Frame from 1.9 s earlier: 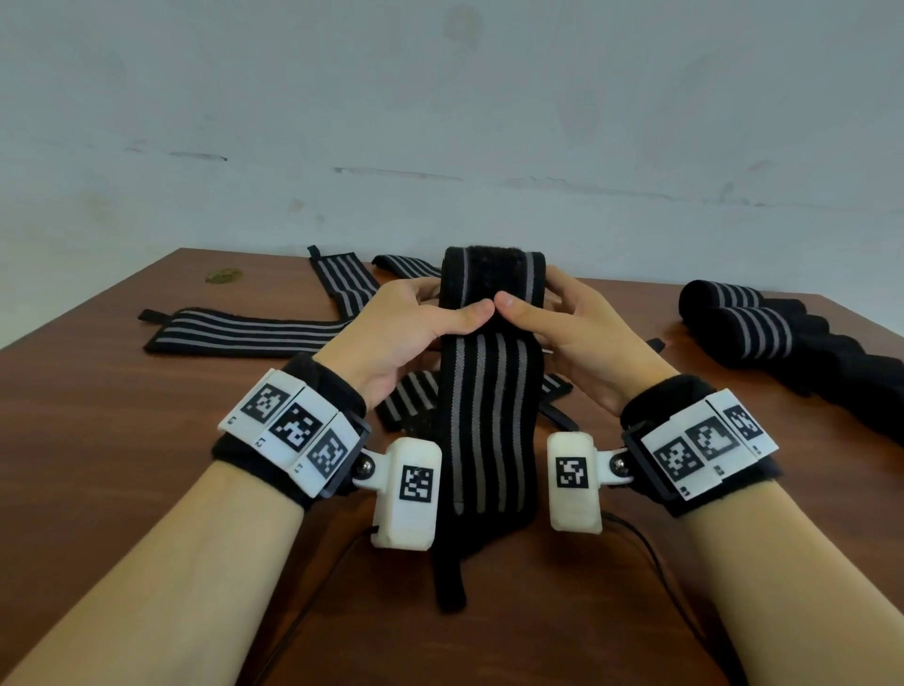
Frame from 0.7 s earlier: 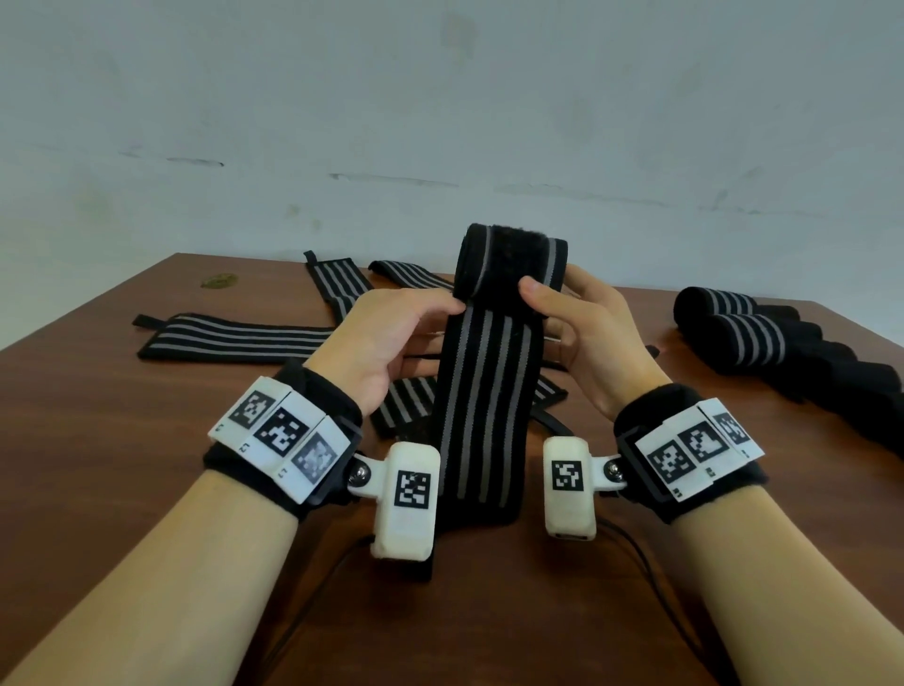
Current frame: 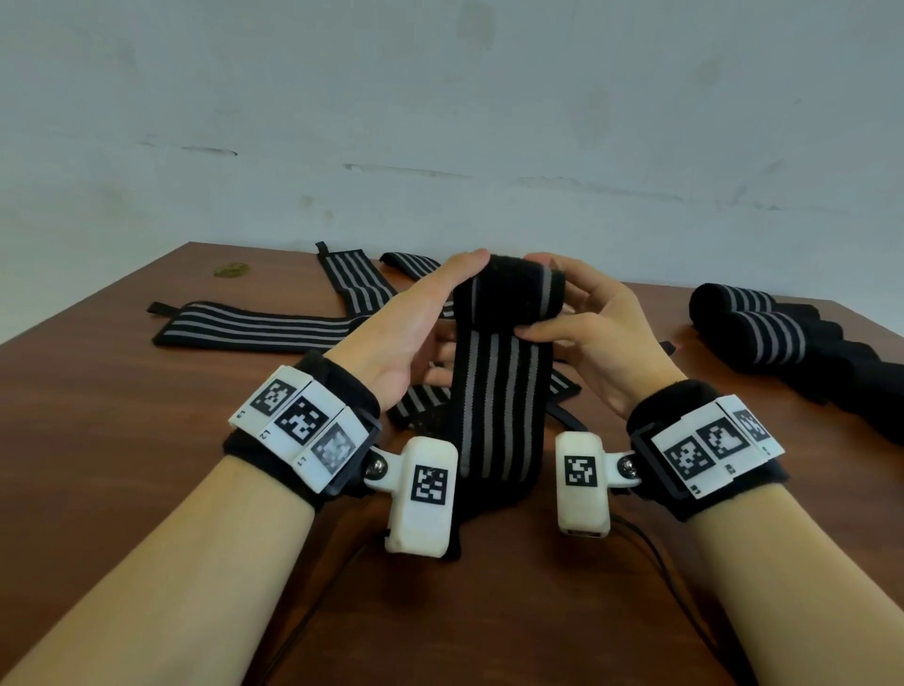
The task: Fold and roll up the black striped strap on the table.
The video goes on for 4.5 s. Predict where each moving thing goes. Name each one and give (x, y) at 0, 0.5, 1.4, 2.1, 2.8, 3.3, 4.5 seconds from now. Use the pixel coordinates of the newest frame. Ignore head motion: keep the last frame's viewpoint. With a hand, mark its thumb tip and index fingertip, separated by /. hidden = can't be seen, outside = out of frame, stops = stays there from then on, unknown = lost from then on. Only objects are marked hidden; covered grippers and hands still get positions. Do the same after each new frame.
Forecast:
black strap with grey stripes: (504, 347) (498, 338) (497, 318) (512, 304) (491, 312) (496, 306) (513, 312)
left hand: (489, 254)/(500, 294) (483, 274)/(501, 282) (486, 242)/(499, 291) (501, 277)/(514, 316) (492, 306)/(502, 300) (495, 328)/(476, 275) (508, 286)/(501, 302)
right hand: (523, 332)/(520, 266) (520, 296)/(504, 286) (507, 320)/(509, 259) (512, 328)/(516, 267) (504, 306)/(493, 294) (506, 334)/(509, 283) (557, 305)/(544, 296)

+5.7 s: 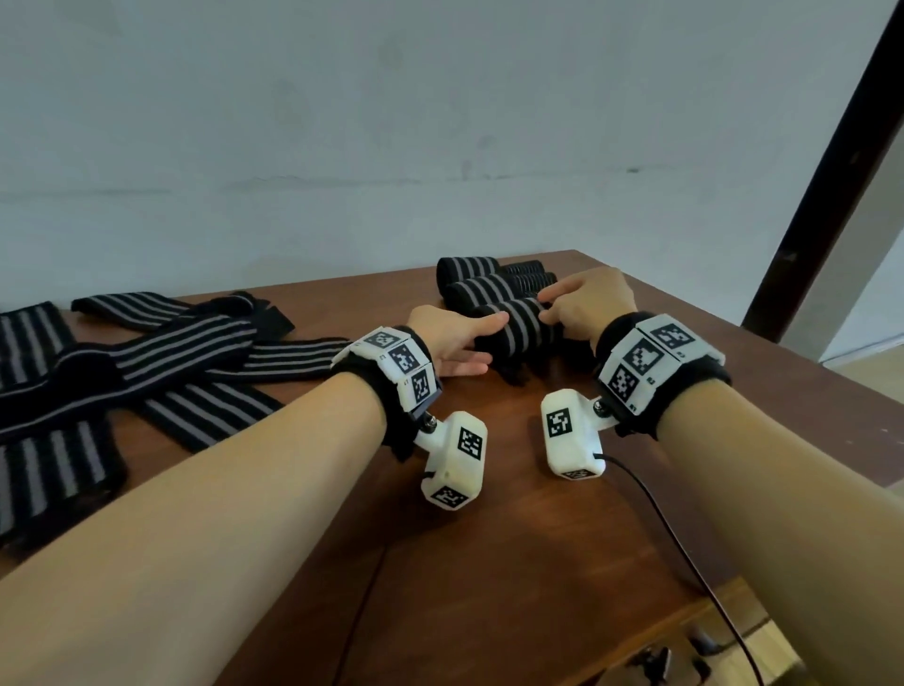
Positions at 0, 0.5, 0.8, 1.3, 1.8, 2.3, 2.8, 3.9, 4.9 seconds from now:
black strap with grey stripes: (517, 327) (498, 339) (525, 327) stops
black strap with grey stripes: (71, 379) (71, 379) (71, 379) (71, 379) (186, 395) (212, 313) (207, 340) (186, 344) (152, 363)
black strap with grey stripes: (148, 310) (148, 310) (148, 310) (148, 310) (148, 310) hidden hidden hidden (229, 343)
black strap with grey stripes: (205, 396) (205, 396) (205, 396) (205, 396) (205, 396) (205, 396) (205, 396) (155, 444) hidden
left hand: (507, 319)/(471, 326) (354, 240)/(390, 319) (16, 169)/(147, 292) outside outside outside outside outside outside
right hand: (543, 313)/(536, 297) (452, 296)/(447, 271) (229, 372)/(252, 310) (98, 427)/(103, 344) (84, 399)/(53, 337) (104, 339)/(27, 268) (209, 350)/(190, 326) (233, 395)/(193, 344) (47, 308)/(37, 281)

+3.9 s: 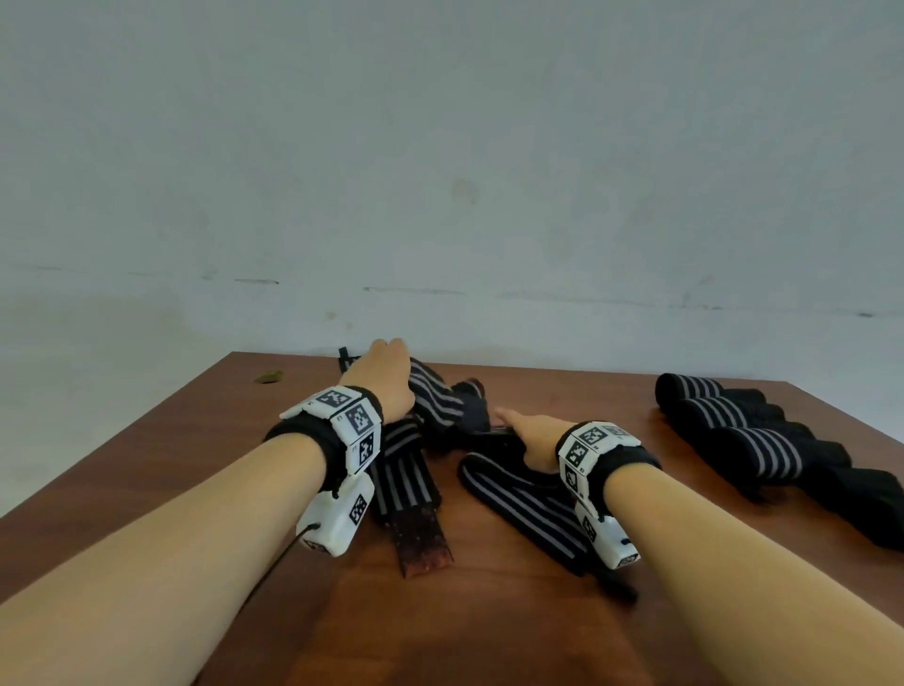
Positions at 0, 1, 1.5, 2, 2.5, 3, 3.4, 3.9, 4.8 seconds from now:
black strap with grey stripes: (427, 396) (405, 410) (400, 367) (391, 376) (408, 353) (395, 362) (415, 367) (407, 362) (434, 344)
black strap with grey stripes: hidden (481, 409) (478, 359) (490, 368) (483, 337) (459, 398) (501, 444) (467, 401) (462, 330)
black strap with grey stripes: (511, 474) (483, 505) stops
left hand: (394, 384)/(397, 371) (448, 367)/(425, 367) (421, 311)/(416, 323) (404, 321)/(405, 324) (412, 267)/(415, 266) (405, 256)/(398, 255) (385, 266)/(377, 268) (388, 264)/(379, 265) (451, 175)/(431, 187)
right hand: (524, 451)/(495, 407) (469, 377)/(461, 359) (501, 326)/(498, 337) (501, 311)/(495, 319) (510, 315)/(493, 258) (480, 319)/(472, 302) (452, 332)/(437, 301) (449, 299)/(450, 305) (460, 294)/(465, 272)

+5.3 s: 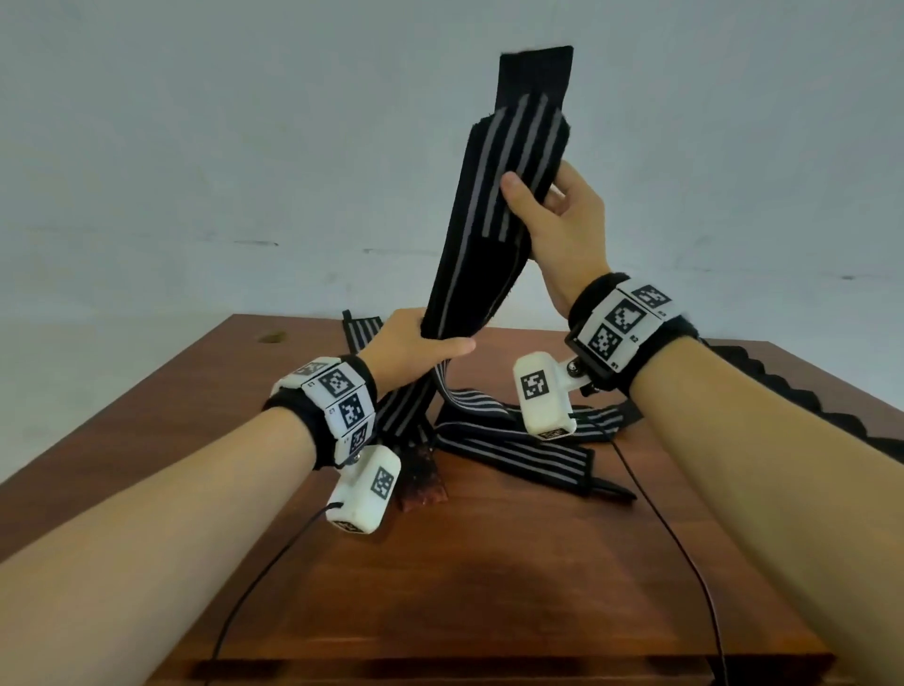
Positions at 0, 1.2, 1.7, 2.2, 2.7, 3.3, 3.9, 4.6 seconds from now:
black strap with grey stripes: (459, 290) (432, 310) (506, 380) (434, 366) (476, 395) (481, 448) (431, 413) (450, 425)
black strap with grey stripes: (477, 283) (445, 310) (512, 380) (444, 373) (485, 395) (489, 448) (476, 457) (499, 441)
black strap with grey stripes: (501, 443) (501, 443) (501, 443) (501, 443) (556, 440) (544, 418) stops
left hand: (472, 342)/(464, 335) (436, 196)/(452, 225) (484, 256)/(475, 284) (421, 229)/(448, 250) (482, 253)/(502, 258) (465, 322)/(486, 343) (422, 343)/(437, 347) (436, 336)/(453, 337)
right hand: (510, 181)/(516, 165) (461, 325)/(443, 347) (510, 271)/(501, 257) (484, 334)/(459, 320) (490, 418)/(485, 383) (481, 321)/(489, 311) (500, 329)/(497, 335) (509, 362)/(485, 313)

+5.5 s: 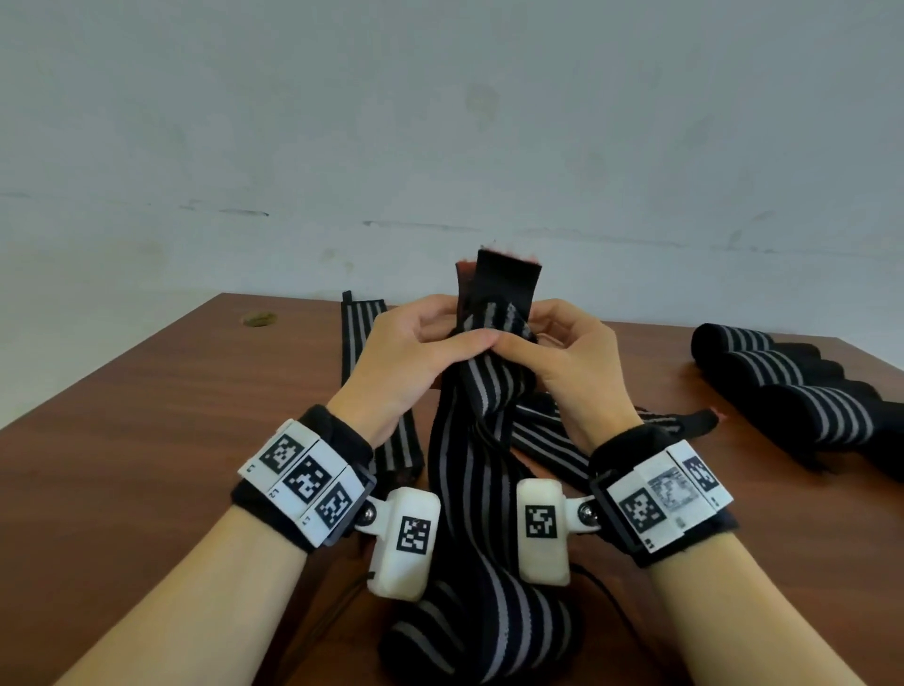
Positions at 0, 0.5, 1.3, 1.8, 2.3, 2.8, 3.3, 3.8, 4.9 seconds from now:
black strap with grey stripes: (463, 474) (471, 386) (499, 311) (447, 355) (481, 460) (483, 505) (458, 497) (453, 521) (452, 509)
black strap with grey stripes: (487, 474) (487, 401) (512, 311) (467, 356) (512, 461) (495, 506) (466, 497) (463, 520) (461, 509)
left hand: (487, 332)/(489, 307) (479, 163)/(477, 148) outside (590, 130)/(569, 194) (525, 454)/(564, 475) (471, 271)/(479, 293) (455, 304)/(473, 324) (440, 318)/(456, 320) (443, 319)/(462, 322)
right hand: (495, 336)/(509, 321) (515, 226)/(536, 195) outside outside/(583, 10) (543, 175)/(550, 175) (493, 296)/(500, 294) (473, 317)/(483, 311) (477, 342)/(469, 336) (478, 338)/(466, 355)

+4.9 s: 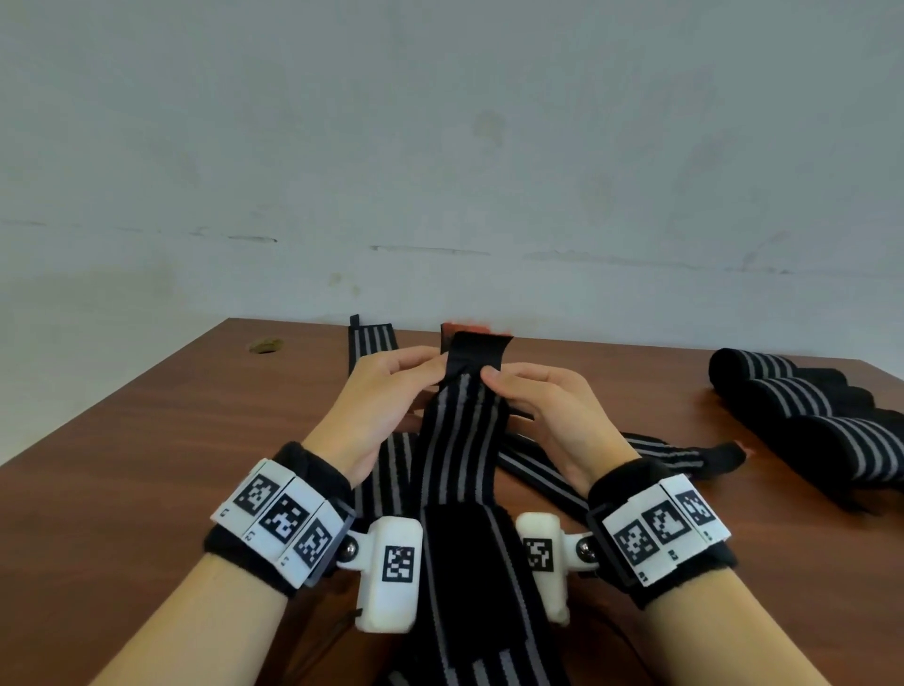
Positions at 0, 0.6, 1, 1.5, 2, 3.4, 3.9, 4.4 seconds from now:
black strap with grey stripes: (463, 559) (465, 568) (463, 578) (459, 580) (462, 580) (472, 578) (472, 575) (472, 564)
black strap with grey stripes: (473, 559) (475, 568) (473, 578) (470, 581) (472, 580) (480, 577) (481, 575) (481, 564)
left hand: (452, 354)/(472, 357) (463, 374)/(475, 366) (470, 383)/(485, 386) (471, 391)/(479, 414) (450, 372)/(457, 359) (445, 398)/(456, 374) (466, 361)/(489, 381) (449, 370)/(458, 371)
right hand: (489, 373)/(476, 390) (484, 370)/(482, 378) (497, 359)/(507, 357) (493, 363)/(486, 352) (475, 383)/(472, 362) (466, 407)/(468, 376) (478, 414)/(476, 376) (475, 385)/(465, 376)

